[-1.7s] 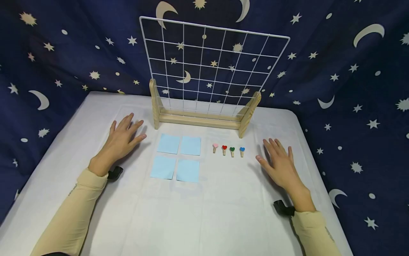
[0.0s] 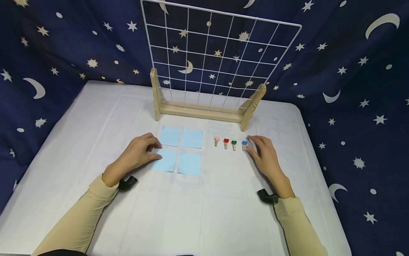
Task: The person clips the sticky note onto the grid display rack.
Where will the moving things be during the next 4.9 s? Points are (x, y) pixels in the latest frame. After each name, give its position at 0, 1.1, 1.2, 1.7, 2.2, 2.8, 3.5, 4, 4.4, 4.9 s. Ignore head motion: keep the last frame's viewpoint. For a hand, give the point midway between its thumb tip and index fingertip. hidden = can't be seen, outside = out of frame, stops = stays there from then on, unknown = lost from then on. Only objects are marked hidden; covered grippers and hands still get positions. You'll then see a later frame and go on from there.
light blue sticky note: (164, 161) (164, 160) (165, 160) (164, 161) (167, 156) (168, 143) (170, 127) (172, 117) (173, 113) (174, 107)
blue heart clothespin: (244, 144) (246, 145) (246, 145) (246, 148) (242, 149) (237, 143) (216, 130) (205, 117) (198, 110) (188, 99)
left hand: (166, 154) (166, 153) (166, 152) (166, 152) (166, 147) (167, 134) (170, 118) (170, 109) (172, 104) (173, 99)
right hand: (254, 143) (252, 147) (252, 147) (252, 148) (248, 149) (243, 143) (223, 128) (213, 116) (205, 108) (194, 97)

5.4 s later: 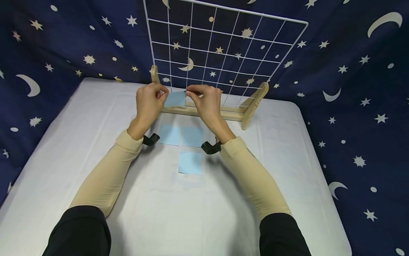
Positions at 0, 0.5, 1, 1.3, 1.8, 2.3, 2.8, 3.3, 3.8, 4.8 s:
left hand: (173, 91) (173, 89) (173, 88) (173, 87) (173, 86) (172, 85) (172, 93) (173, 105) (173, 117) (174, 126)
right hand: (192, 89) (187, 84) (184, 84) (184, 83) (189, 84) (206, 94) (222, 107) (236, 118) (243, 130) (243, 139)

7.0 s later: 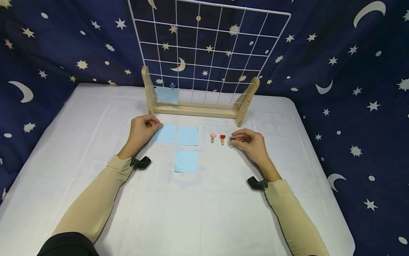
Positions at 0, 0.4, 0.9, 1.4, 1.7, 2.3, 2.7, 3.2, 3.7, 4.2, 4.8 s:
light blue sticky note: (166, 134) (166, 134) (166, 130) (168, 124) (172, 121) (185, 117) (189, 111) (193, 106) (195, 104) (195, 102) (195, 99)
green heart clothespin: (232, 139) (233, 141) (233, 139) (231, 133) (229, 126) (218, 111) (211, 102) (207, 96) (204, 92) stops
left hand: (166, 124) (166, 124) (165, 120) (166, 115) (171, 112) (185, 106) (188, 101) (193, 96) (194, 94) stops
right hand: (240, 138) (239, 141) (240, 139) (239, 132) (237, 125) (226, 109) (219, 99) (214, 93) (211, 88) (208, 87) (208, 87)

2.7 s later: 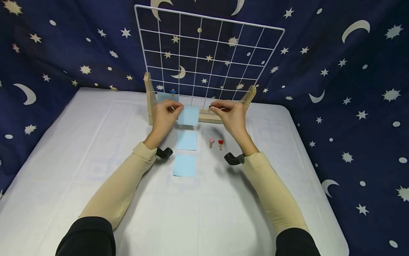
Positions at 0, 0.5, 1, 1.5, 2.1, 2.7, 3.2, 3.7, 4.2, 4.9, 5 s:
light blue sticky note: (189, 116) (193, 111) (195, 109) (195, 107) stops
green heart clothespin: (210, 107) (206, 101) (204, 98) (201, 96) stops
left hand: (188, 106) (193, 102) (194, 99) (194, 98) (195, 97) (194, 98) (192, 99) (188, 107) (189, 121) (188, 130) (187, 130)
right hand: (218, 105) (213, 99) (211, 95) (207, 93) (207, 93) (211, 94) (218, 102) (222, 117) (228, 129) (229, 136) (228, 138)

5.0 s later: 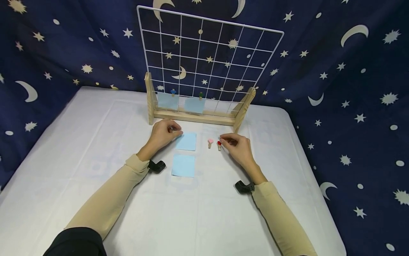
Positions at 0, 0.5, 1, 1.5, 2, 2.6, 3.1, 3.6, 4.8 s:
light blue sticky note: (186, 141) (186, 141) (186, 141) (187, 141) (188, 141) (188, 136) (192, 132) (197, 126) (214, 120)
red heart clothespin: (219, 145) (219, 143) (219, 143) (222, 143) (222, 145) (225, 142) (227, 136) (227, 128) (230, 109)
left hand: (187, 131) (187, 132) (186, 133) (187, 132) (187, 132) (185, 127) (190, 123) (196, 118) (215, 110)
right hand: (228, 138) (226, 143) (225, 144) (227, 144) (228, 146) (230, 143) (233, 137) (234, 126) (238, 107)

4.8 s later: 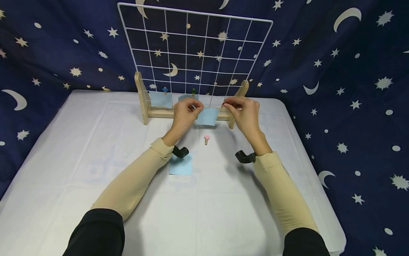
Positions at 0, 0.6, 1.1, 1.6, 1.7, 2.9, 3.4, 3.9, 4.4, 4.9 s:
light blue sticky note: (208, 117) (212, 111) (214, 107) (215, 106) stops
red heart clothespin: (224, 105) (222, 101) (222, 98) (222, 97) (222, 97) stops
left hand: (208, 106) (213, 102) (215, 99) (216, 98) (216, 98) (215, 95) (215, 96) (211, 96) (204, 102) (197, 112)
right hand: (231, 102) (229, 98) (229, 94) (228, 93) (228, 93) (225, 90) (225, 92) (233, 92) (222, 110) (219, 124)

